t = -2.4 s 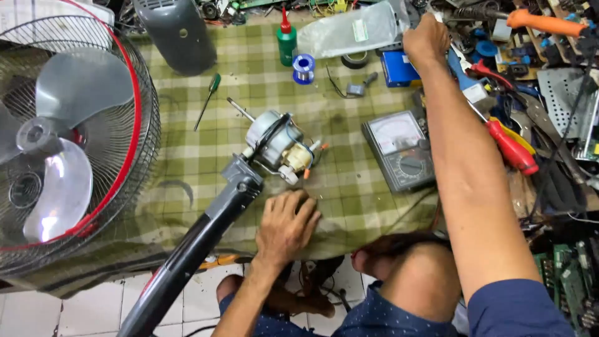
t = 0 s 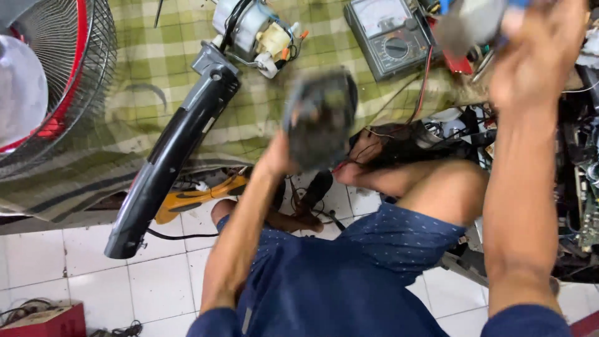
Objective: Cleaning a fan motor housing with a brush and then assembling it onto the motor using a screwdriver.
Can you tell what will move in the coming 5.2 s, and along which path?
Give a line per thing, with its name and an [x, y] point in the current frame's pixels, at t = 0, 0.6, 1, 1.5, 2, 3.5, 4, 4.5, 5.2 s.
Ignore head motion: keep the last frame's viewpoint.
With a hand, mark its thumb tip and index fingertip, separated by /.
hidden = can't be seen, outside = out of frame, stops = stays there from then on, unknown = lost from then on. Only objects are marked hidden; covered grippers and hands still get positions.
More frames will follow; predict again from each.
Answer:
grey plastic motor housing cover: [320, 120] [309, 178] [295, 153] [293, 157] [289, 161] [286, 134] [278, 113] [280, 121] [277, 124]
blue-handled paintbrush: hidden [363, 179] [325, 176] [328, 165] [335, 126] [337, 138] [311, 139] [322, 148] [335, 137]
left hand: [281, 130]/[308, 96] [293, 188]/[301, 145] [288, 162]/[284, 133] [278, 154]/[281, 135] [286, 173]/[279, 144] [265, 136]/[275, 104] [245, 124]/[262, 101] [249, 127]/[279, 108] [246, 134]/[275, 104]

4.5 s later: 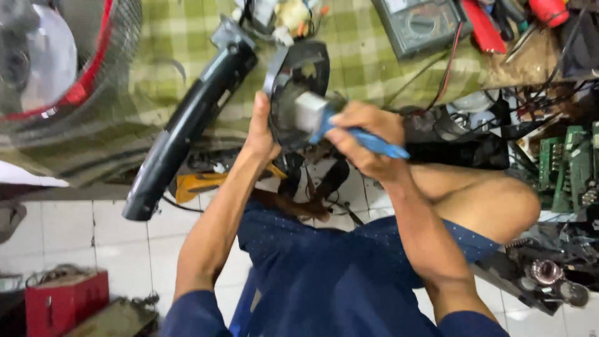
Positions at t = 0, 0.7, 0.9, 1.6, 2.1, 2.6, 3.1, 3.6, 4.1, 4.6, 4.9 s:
grey plastic motor housing cover: [297, 95] [292, 97] [305, 108] [303, 117] [331, 147] [327, 158] [323, 156] [328, 175] [326, 171] [318, 177] [321, 166]
blue-handled paintbrush: [339, 126] [356, 113] [367, 75] [375, 136] [375, 149] [406, 155] [425, 178] [360, 167] [341, 179] [383, 149] [379, 145]
left hand: [264, 100]/[297, 83] [261, 105]/[291, 77] [288, 118]/[300, 76] [273, 121]/[299, 105] [319, 145]/[307, 116] [304, 149]/[307, 154] [304, 156]/[304, 159] [305, 157]/[308, 157] [310, 162]/[306, 157] [294, 163]/[301, 170] [297, 155]/[302, 157]
right hand: [341, 122]/[345, 116] [348, 104]/[353, 106] [371, 62]/[377, 68] [373, 131]/[378, 128] [372, 143]/[371, 142] [394, 154]/[396, 147] [416, 182]/[421, 173] [391, 158]/[388, 156] [345, 173]/[346, 170] [373, 148]/[371, 145] [375, 152]/[376, 146]

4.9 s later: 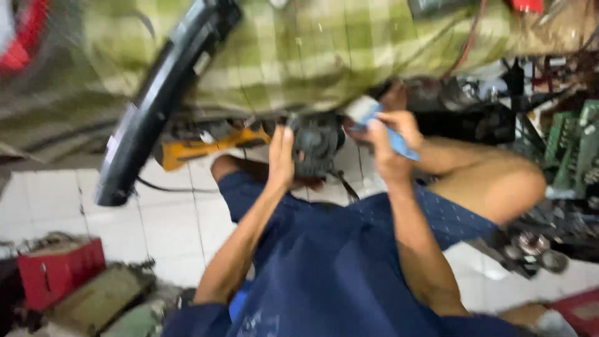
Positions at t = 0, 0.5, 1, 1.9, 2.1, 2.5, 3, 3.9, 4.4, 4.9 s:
grey plastic motor housing cover: [314, 144] [318, 146] [321, 153] [323, 157] [337, 154] [352, 166] [317, 128] [290, 87] [296, 82] [288, 93]
blue-handled paintbrush: [379, 124] [368, 144] [344, 155] [398, 158] [384, 155] [387, 154] [338, 118] [331, 134] [321, 133] [399, 79]
left hand: [289, 132]/[295, 134] [287, 129]/[298, 138] [297, 133]/[305, 127] [297, 139]/[305, 149] [310, 138]/[320, 140] [350, 176]/[344, 119] [270, 110]/[312, 89] [286, 108]/[289, 40] [247, 68]/[292, 36] [239, 87]/[266, 56]
right hand: [374, 131]/[376, 125] [361, 145]/[362, 141] [346, 147]/[349, 150] [396, 160]/[395, 165] [382, 160]/[378, 151] [369, 170]/[375, 160] [335, 140]/[326, 116] [331, 134]/[326, 134] [323, 130]/[322, 131] [385, 66]/[380, 67]

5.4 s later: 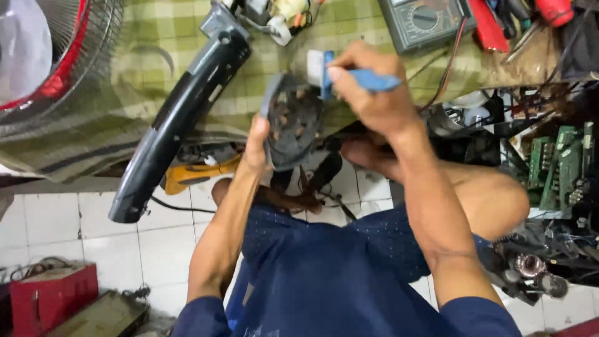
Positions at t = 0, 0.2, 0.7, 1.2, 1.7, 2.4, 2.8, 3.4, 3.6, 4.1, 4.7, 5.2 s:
grey plastic motor housing cover: [292, 122] [283, 114] [286, 103] [286, 108] [288, 110] [293, 106] [296, 100] [319, 108] [270, 138] [261, 158] [263, 131] [269, 109]
blue-handled paintbrush: [342, 75] [361, 85] [319, 119] [381, 102] [334, 131] [346, 108] [381, 142] [442, 133] [383, 37] [316, 116] [364, 85] [372, 141]
left hand: [261, 119]/[286, 93] [247, 111]/[272, 84] [254, 117]/[279, 99] [249, 112]/[275, 87] [251, 98]/[277, 68] [263, 105]/[288, 77] [318, 152]/[294, 66] [336, 144]/[334, 87] [304, 159]/[267, 112] [291, 179]/[251, 131] [231, 146]/[249, 97] [283, 131]/[260, 70]
right hand: [336, 71]/[336, 75] [357, 89]/[356, 85] [325, 123]/[322, 121] [339, 141]/[366, 109] [330, 145]/[331, 148] [345, 116]/[342, 113] [371, 148]/[370, 145] [446, 127]/[435, 119] [374, 50]/[376, 40] [314, 117]/[325, 117] [355, 107]/[356, 97] [375, 153]/[365, 159]

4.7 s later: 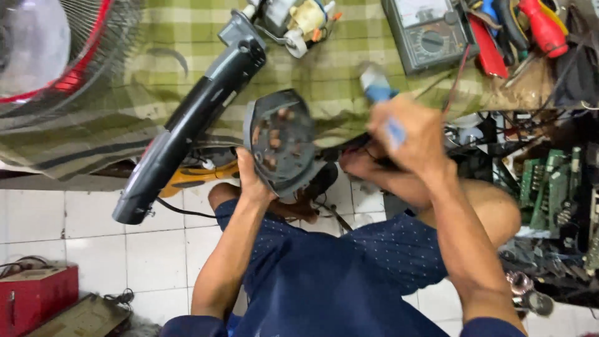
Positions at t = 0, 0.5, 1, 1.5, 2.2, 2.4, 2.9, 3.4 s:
grey plastic motor housing cover: [281, 142] [290, 122] [333, 48] [375, 45] [394, 63] [364, 73] [389, 39] [349, 92]
blue-handled paintbrush: [384, 105] [384, 162] outside stops
fan motor on black stand neck: [213, 94] [213, 94] [213, 94] [210, 91] [217, 91] [188, 75] [187, 88] [190, 93]
left hand: [249, 155]/[269, 109] [303, 143]/[283, 84] [359, 73]/[311, 6] [237, 13]/outside [252, 44]/[221, 22] [240, 44]/[211, 21] [250, 48]/[226, 18] [253, 59]/[230, 25]
right hand: [369, 124]/[370, 115] [389, 170]/[378, 175] [404, 61]/outside [375, 67]/[400, 27] [406, 79]/[430, 29] [378, 85]/[383, 59] [395, 58]/[422, 20] [353, 95]/[355, 57]

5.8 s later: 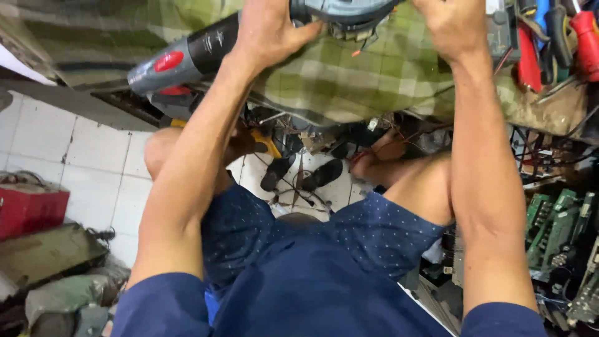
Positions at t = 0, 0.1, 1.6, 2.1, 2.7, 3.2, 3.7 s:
fan motor on black stand neck: hidden [237, 39] [259, 14] stops

